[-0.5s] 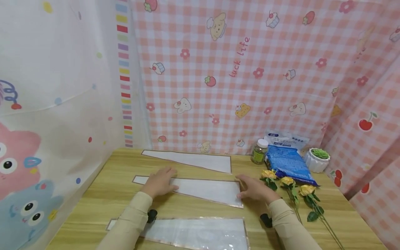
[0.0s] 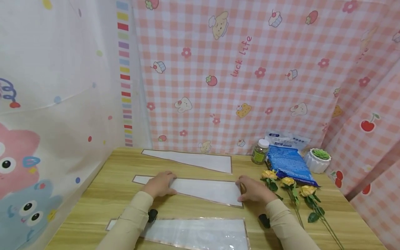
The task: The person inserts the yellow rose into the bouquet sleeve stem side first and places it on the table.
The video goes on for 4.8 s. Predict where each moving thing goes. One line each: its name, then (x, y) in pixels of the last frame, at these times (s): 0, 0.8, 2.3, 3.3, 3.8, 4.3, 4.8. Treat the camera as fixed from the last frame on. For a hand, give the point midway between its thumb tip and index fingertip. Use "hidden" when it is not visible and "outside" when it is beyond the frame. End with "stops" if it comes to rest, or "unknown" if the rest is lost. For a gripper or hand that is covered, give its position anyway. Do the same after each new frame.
clear bouquet sleeve with gold trim: (194, 188) (193, 187) (181, 183) stops
right hand: (234, 189) (234, 178) (220, 174) (216, 179) (215, 177) (214, 178) (214, 182)

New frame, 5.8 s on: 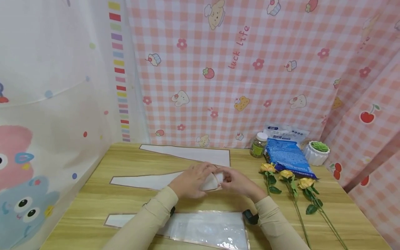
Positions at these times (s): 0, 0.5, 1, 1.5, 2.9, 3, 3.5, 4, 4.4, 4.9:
clear bouquet sleeve with gold trim: (171, 181) (167, 181) (163, 181) (162, 182) (163, 182) (163, 183) (165, 183) (166, 183) (168, 183) (169, 182)
yellow rose: (269, 182) (269, 182) (269, 182) (266, 181) (266, 169) (265, 165) (259, 154) (256, 149) (253, 148) (247, 150)
left hand: (211, 180) (207, 179) (204, 178) (203, 179) (204, 179) (205, 180) (207, 180) (208, 180) (210, 181) (212, 181)
right hand: (215, 176) (247, 171) (265, 188) (263, 188) (263, 174) (262, 171) (256, 158) (254, 149) (250, 149) (240, 152)

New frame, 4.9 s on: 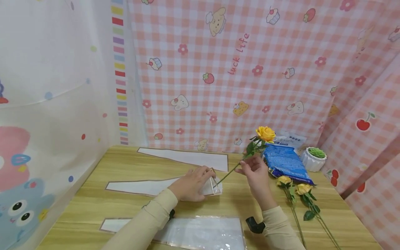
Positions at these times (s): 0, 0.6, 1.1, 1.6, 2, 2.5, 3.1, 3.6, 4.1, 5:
yellow rose: (246, 156) (237, 159) (235, 161) (230, 162) (227, 161) (226, 160) (223, 165) (220, 170) (223, 176) (220, 175)
right hand: (238, 156) (230, 159) (229, 160) (223, 161) (224, 160) (238, 149) (243, 146) (243, 146) (245, 148) (243, 155)

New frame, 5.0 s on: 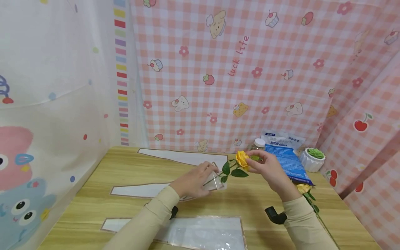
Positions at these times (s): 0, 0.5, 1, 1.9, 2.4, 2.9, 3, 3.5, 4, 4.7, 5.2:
clear bouquet sleeve with gold trim: (171, 190) (169, 189) (169, 189) (169, 188) (170, 187) (169, 187) (169, 187) (171, 185) (172, 183) stops
yellow rose: (220, 175) (220, 172) (215, 175) (212, 176) (211, 176) (210, 176) (210, 176) (209, 179) stops
right hand: (243, 155) (245, 156) (240, 161) (235, 163) (233, 164) (230, 167) (230, 167) (226, 169) (225, 170) (225, 171) (223, 173)

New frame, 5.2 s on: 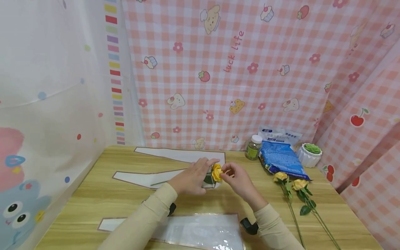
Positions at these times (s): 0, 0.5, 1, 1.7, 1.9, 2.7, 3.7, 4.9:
yellow rose: (205, 178) (204, 180) (204, 180) (203, 181) (202, 181) (164, 185) (188, 182) (181, 179)
left hand: (211, 173) (211, 174) (212, 173) (213, 173) (213, 173) (214, 175) (198, 173) (167, 178)
right hand: (220, 171) (217, 174) (215, 175) (214, 174) (213, 175) (203, 180) (214, 171) (220, 176)

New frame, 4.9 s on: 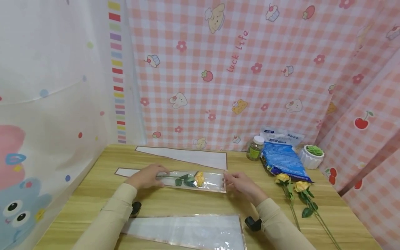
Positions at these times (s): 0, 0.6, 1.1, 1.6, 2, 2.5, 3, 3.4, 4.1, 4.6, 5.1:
clear bouquet sleeve with gold trim: (185, 156) (185, 156) (185, 156) (185, 156) (185, 156) (185, 156) (186, 155) (185, 160) (194, 152) (191, 151) (189, 158)
left hand: (169, 178) (165, 175) (166, 174) (166, 176) (166, 176) (166, 176) (165, 176) (167, 175) (175, 163) (196, 152) (194, 153)
right hand: (221, 176) (225, 180) (226, 177) (231, 174) (235, 172) (229, 163) (221, 160) (223, 160) (230, 141) (219, 148) (216, 152)

